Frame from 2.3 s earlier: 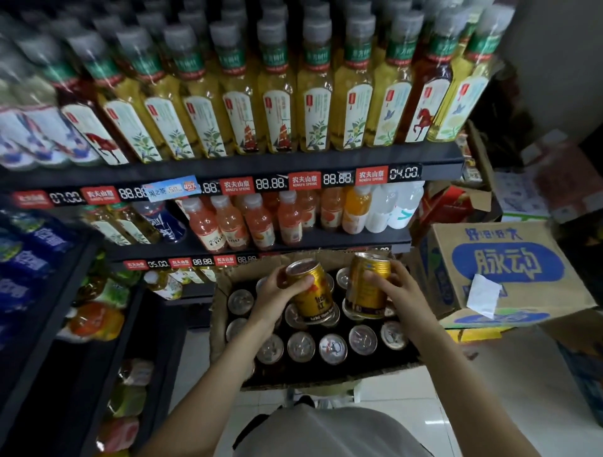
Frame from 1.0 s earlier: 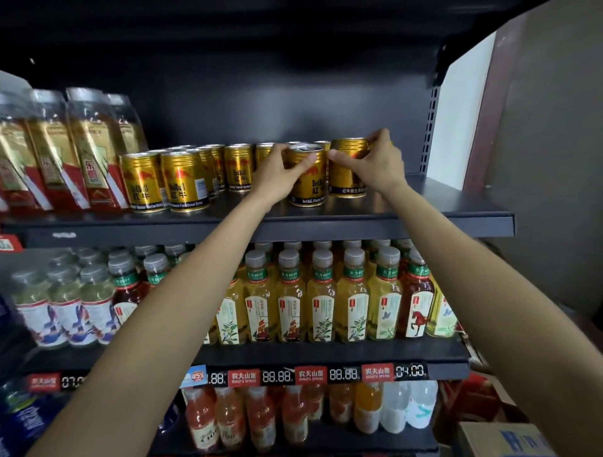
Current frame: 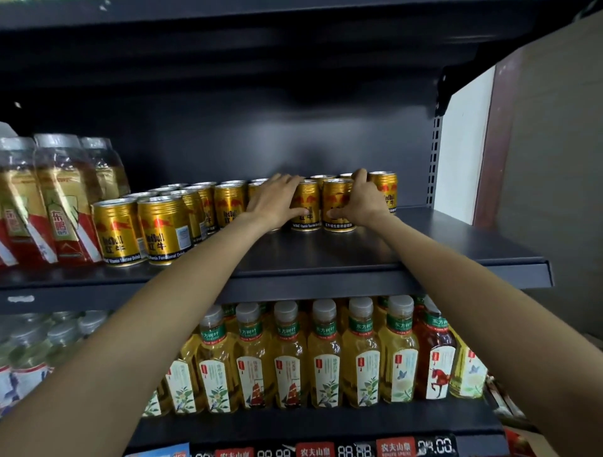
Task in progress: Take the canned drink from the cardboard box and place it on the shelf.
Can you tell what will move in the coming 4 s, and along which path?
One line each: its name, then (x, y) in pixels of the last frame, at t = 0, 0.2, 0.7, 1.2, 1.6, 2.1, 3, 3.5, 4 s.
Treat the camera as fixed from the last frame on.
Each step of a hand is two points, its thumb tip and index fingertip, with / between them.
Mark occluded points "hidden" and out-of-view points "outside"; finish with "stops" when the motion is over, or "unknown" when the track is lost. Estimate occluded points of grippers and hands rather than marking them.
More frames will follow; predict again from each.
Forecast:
left hand: (309, 207)/(302, 174) (307, 207)/(299, 175) (303, 211)/(296, 174) (302, 211)/(294, 174) (302, 204)/(295, 169) (308, 320)/(313, 312) outside outside outside
right hand: (328, 213)/(352, 179) (325, 210)/(349, 177) (338, 208)/(351, 171) (336, 209)/(345, 172) (335, 214)/(349, 174) (377, 337)/(374, 325) outside outside outside

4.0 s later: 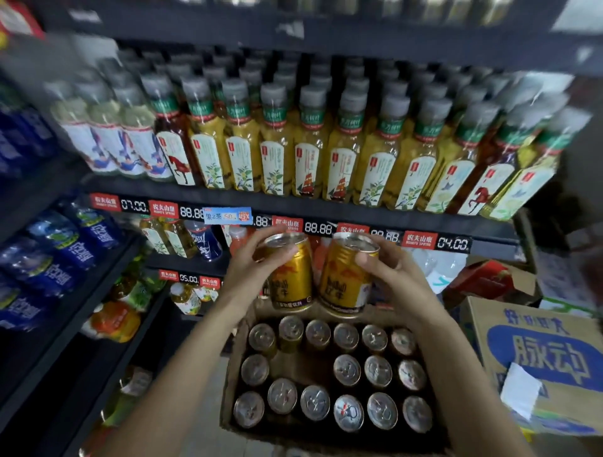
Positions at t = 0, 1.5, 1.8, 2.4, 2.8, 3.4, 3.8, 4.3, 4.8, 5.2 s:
gold Red Bull can: (288, 271) outside outside outside outside outside outside stops
gold Red Bull can: (347, 273) outside outside outside outside outside outside stops
left hand: (302, 249)/(291, 226) outside outside outside outside outside outside (265, 351)/(271, 332) (291, 344)/(281, 308) (302, 337)/(287, 311)
right hand: (348, 256)/(352, 239) outside outside outside outside outside (416, 3)/outside (325, 333)/(320, 320) (311, 347)/(324, 310) (313, 342)/(335, 315)

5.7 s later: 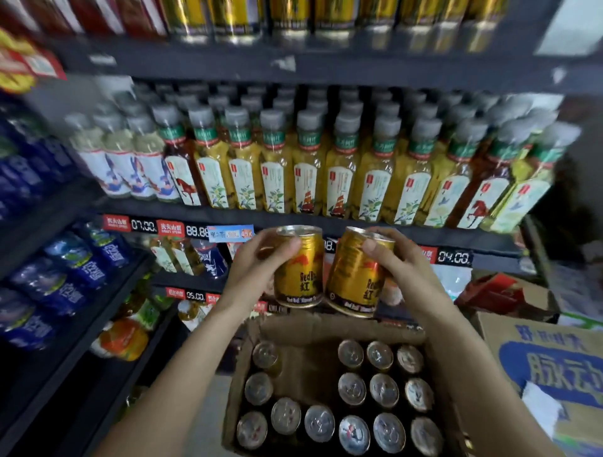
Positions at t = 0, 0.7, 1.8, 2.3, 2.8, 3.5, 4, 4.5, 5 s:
gold Red Bull can: (299, 267) outside outside outside outside stops
gold Red Bull can: (358, 271) outside outside outside stops
gold Red Bull can: (266, 356) (266, 356) (266, 356) (266, 356) (266, 356) (266, 356) (266, 356) (266, 356) (278, 356)
left hand: (301, 254)/(297, 235) outside (416, 8)/outside (393, 4)/outside (393, 4)/outside outside (309, 201)/(312, 193) (265, 381)/(265, 353) (264, 384)/(264, 362)
right hand: (365, 245)/(361, 233) outside outside (419, 1)/outside outside outside (359, 239)/(355, 230) (288, 360)/(285, 344) (282, 374)/(274, 345)

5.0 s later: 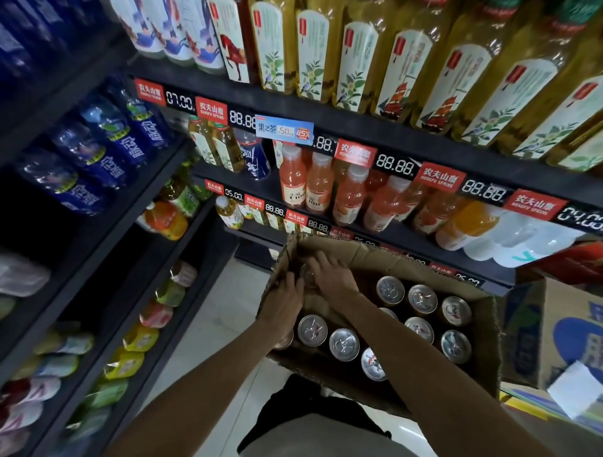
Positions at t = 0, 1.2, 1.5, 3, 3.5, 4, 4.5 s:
gold Red Bull can: (287, 302) (461, 160) hidden outside outside outside outside
gold Red Bull can: (312, 274) (539, 193) outside outside outside outside hidden
left hand: (294, 299)/(298, 278) (446, 85)/(431, 79) unknown
right hand: (314, 293)/(309, 263) (569, 155)/(525, 136) outside unknown

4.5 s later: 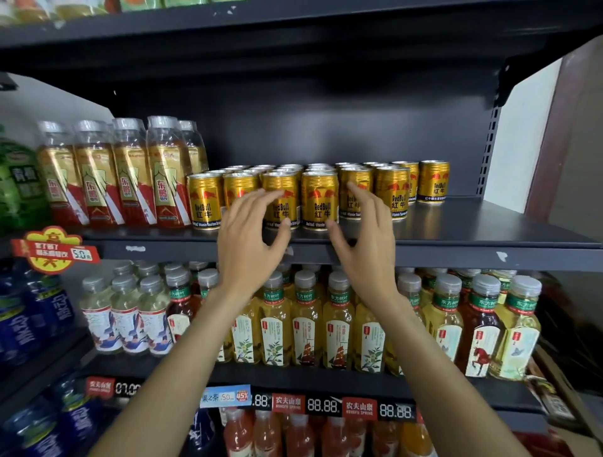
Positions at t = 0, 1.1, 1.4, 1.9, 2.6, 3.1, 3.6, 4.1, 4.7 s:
gold Red Bull can: outside outside outside outside (349, 244) (373, 202) (366, 202) (361, 199) (358, 201)
gold Red Bull can: outside outside outside outside (427, 242) (412, 200) (414, 203) (400, 200) (400, 198)
left hand: (287, 214)/(281, 190) outside outside outside (366, 206)/(359, 191) (394, 169)/(377, 159) (379, 229)/(372, 162) (374, 226)/(365, 164) (374, 210)/(366, 182)
right hand: (329, 216)/(350, 184) outside outside outside (436, 220)/(422, 226) (413, 179)/(424, 167) (399, 212)/(432, 159) (389, 208)/(416, 162) (419, 213)/(438, 180)

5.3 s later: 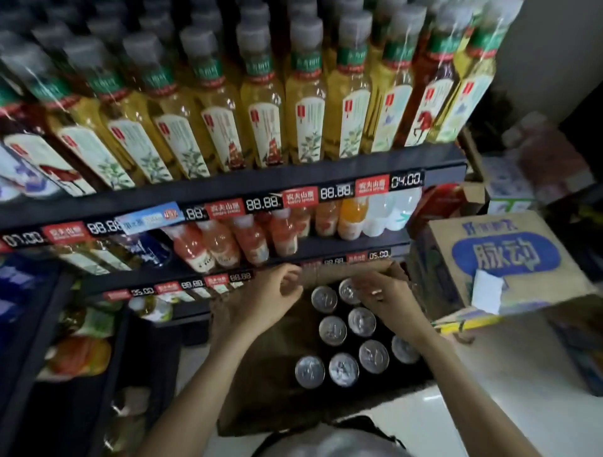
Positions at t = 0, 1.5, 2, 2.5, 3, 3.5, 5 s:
gold Red Bull can: (324, 300) (335, 263) (488, 166) outside outside outside outside
gold Red Bull can: (351, 291) (392, 269) (559, 164) outside outside outside outside
left hand: (303, 286)/(303, 270) (354, 272)/(327, 252) (492, 152)/(433, 131) outside outside outside outside
right hand: (361, 294)/(352, 283) (380, 285)/(394, 249) (560, 146)/(522, 114) outside outside outside outside

